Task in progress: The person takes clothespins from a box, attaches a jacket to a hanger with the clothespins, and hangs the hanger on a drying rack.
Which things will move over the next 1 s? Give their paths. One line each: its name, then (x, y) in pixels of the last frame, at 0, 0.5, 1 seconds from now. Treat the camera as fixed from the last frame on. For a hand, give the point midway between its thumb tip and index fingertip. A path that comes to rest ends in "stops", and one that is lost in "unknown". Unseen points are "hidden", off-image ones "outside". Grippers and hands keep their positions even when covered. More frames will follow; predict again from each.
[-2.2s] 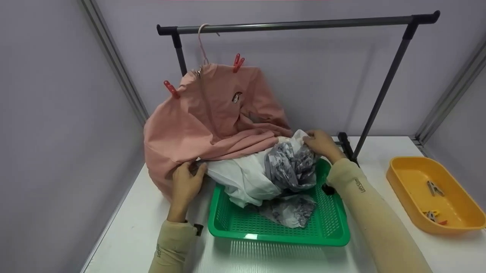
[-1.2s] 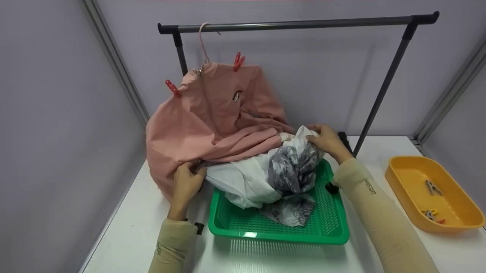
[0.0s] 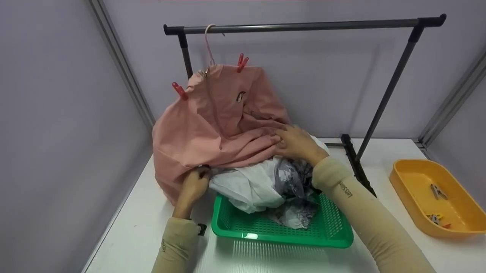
right hand: (272, 143) (257, 158) unknown

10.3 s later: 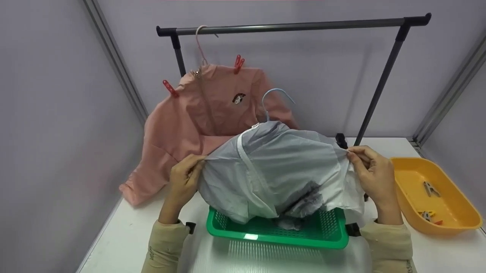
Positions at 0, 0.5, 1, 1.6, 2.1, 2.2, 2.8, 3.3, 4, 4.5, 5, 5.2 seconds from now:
grey-white jacket on a blue hanger: (276, 171) (276, 175) (275, 161) (277, 172) (280, 172) (281, 172) (281, 175) (283, 175) (280, 176) (277, 172) stops
left hand: (205, 160) (218, 169) (202, 159) (212, 166) (214, 164) (218, 167) (214, 162) (213, 164) (208, 161) (203, 160) stops
right hand: (346, 153) (343, 151) (343, 163) (343, 145) (346, 149) (347, 149) (349, 148) (346, 146) (346, 156) (349, 170) (359, 194) (377, 188)

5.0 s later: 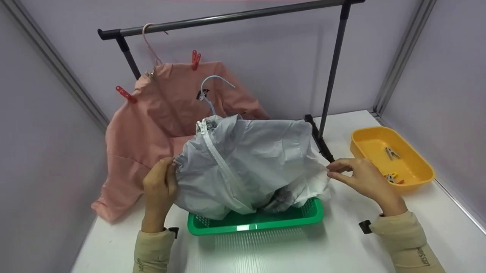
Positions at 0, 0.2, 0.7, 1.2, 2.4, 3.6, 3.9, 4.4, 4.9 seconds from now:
grey clothespin: (392, 153) (392, 153) (394, 153) (396, 153) (394, 153) (393, 152) (392, 152) (389, 146) (374, 131)
right hand: (327, 171) (344, 162) (389, 149) (400, 163) (400, 163) (397, 162) (398, 162) (394, 155) (381, 136)

